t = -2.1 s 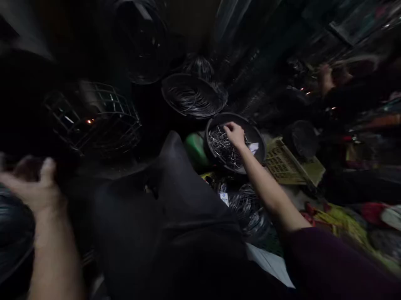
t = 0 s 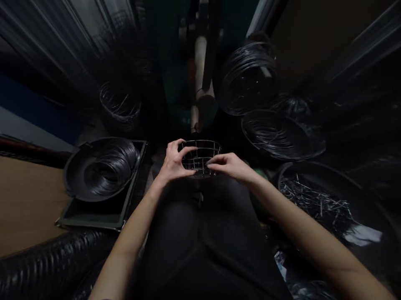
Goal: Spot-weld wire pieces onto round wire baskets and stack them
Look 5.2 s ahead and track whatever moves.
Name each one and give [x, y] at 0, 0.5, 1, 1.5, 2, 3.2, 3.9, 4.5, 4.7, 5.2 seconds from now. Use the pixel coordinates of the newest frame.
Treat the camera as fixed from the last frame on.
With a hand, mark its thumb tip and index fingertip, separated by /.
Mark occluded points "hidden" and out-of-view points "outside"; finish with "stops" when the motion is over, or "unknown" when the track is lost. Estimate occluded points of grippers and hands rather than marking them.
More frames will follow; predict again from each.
round wire basket: [199, 158] [201, 153] [200, 147] [197, 151] [196, 139] [195, 157] [199, 153] [198, 147] [198, 149] [196, 141]
short wire piece: [206, 164] [201, 155] [199, 145] [207, 145] hidden hidden hidden hidden hidden hidden
left hand: [196, 170]/[195, 148] [194, 163]/[193, 144] [194, 156]/[192, 135] [194, 153]/[191, 133] [192, 140]/[189, 121] [185, 168]/[188, 147] [188, 164]/[192, 144] [188, 155]/[190, 135] [188, 155]/[191, 134] [189, 148]/[190, 127]
right hand: [209, 166]/[207, 167] [206, 160]/[201, 157] [205, 152]/[199, 148] [208, 147]/[207, 145] [207, 133]/[208, 133] [197, 162]/[199, 163] [207, 160]/[200, 157] [205, 150]/[199, 147] [205, 150]/[199, 146] [207, 140]/[206, 140]

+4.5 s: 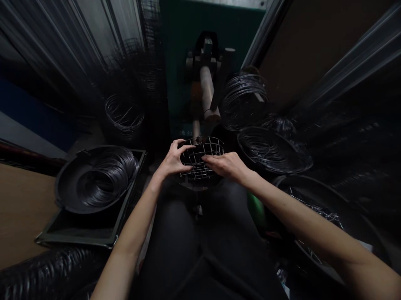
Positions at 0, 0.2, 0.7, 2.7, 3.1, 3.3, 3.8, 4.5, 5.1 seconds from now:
round wire basket: [201, 159] [201, 161] [199, 153] [186, 140] [189, 146] [200, 157] [205, 167] [205, 167] [204, 160]
short wire piece: hidden hidden hidden hidden hidden [314, 199] [240, 190] [204, 167] [204, 155]
left hand: [191, 167]/[194, 147] [192, 166]/[194, 146] [192, 159]/[193, 140] [176, 172]/[168, 139] [181, 166]/[165, 141] [184, 169]/[165, 142] [195, 178]/[194, 152] [193, 179]/[197, 159] [193, 168]/[197, 147]
right hand: [208, 162]/[201, 159] [208, 162]/[202, 158] [209, 153]/[209, 153] [310, 212]/[306, 210] [308, 200]/[308, 204] [304, 189]/[309, 187] [241, 197]/[238, 194] [212, 176]/[202, 171] [212, 164]/[202, 159]

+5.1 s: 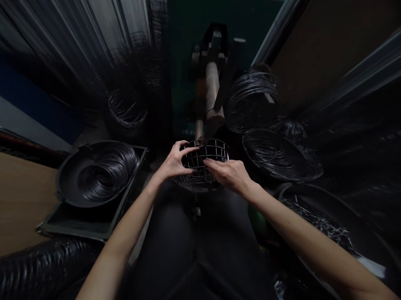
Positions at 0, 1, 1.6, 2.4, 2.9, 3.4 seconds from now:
round wire basket: [204, 163] [199, 151] [196, 150] [203, 163] [204, 164] [203, 160]
left hand: [192, 170]/[198, 149] [193, 151]/[194, 132] [183, 162]/[168, 139] [196, 170]/[197, 152] [197, 171]/[198, 151] [198, 167]/[198, 147]
right hand: [212, 167]/[202, 162] [211, 145]/[212, 144] [232, 211]/[232, 214] [209, 173]/[202, 164] [216, 172]/[204, 163] [214, 167]/[203, 159]

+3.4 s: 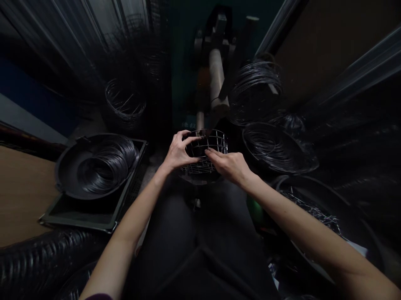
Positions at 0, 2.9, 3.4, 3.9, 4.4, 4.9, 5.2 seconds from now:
round wire basket: [204, 152] outside outside hidden hidden hidden hidden
round wire basket frame: hidden hidden outside [195, 213] [203, 199] [201, 200] [203, 203]
left hand: [199, 159]/[199, 139] outside outside [154, 205]/[155, 195] [183, 183]/[182, 181] [177, 179]/[177, 174] [173, 175]/[173, 167]

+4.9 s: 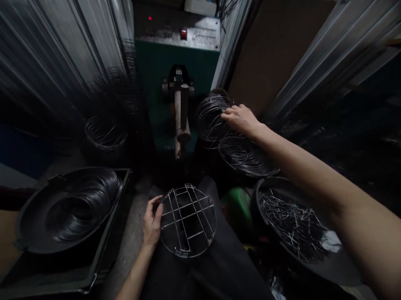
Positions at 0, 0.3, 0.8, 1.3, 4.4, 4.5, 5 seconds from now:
thin wire ring: hidden [224, 160] [196, 209] [192, 215] [186, 218] [189, 220] hidden
thin wire ring: hidden hidden hidden hidden hidden [104, 193] [193, 219]
left hand: [161, 203]/[161, 197] [153, 199]/[154, 191] [159, 204]/[160, 190] [165, 221]/[160, 207] unknown
right hand: [227, 119]/[223, 121] [229, 141]/[228, 143] [197, 177]/[195, 177] [194, 187]/[188, 183] [190, 246]/[185, 248] [188, 259]/[184, 261] [227, 218]/[224, 212]

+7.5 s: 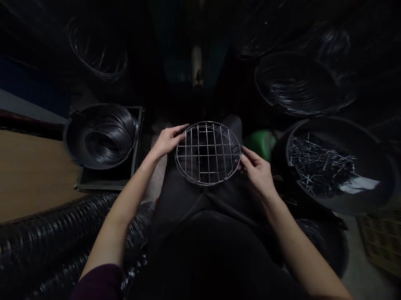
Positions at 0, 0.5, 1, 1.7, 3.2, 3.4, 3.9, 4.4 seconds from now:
round wire basket frame: [208, 153] [206, 152] [207, 151] [209, 150] [213, 131] [211, 134] [212, 136] [207, 117]
short wire piece: hidden hidden hidden hidden hidden hidden [230, 147] [204, 121]
left hand: [187, 133]/[187, 125] [189, 132]/[190, 124] [188, 133]/[190, 127] [188, 133]/[190, 127] [198, 148]/[199, 112] [199, 150]/[193, 113] [201, 150]/[201, 123] [196, 133]/[197, 104]
right hand: [240, 154]/[239, 145] [237, 153]/[236, 143] [233, 158]/[234, 149] [211, 181]/[233, 163] unknown

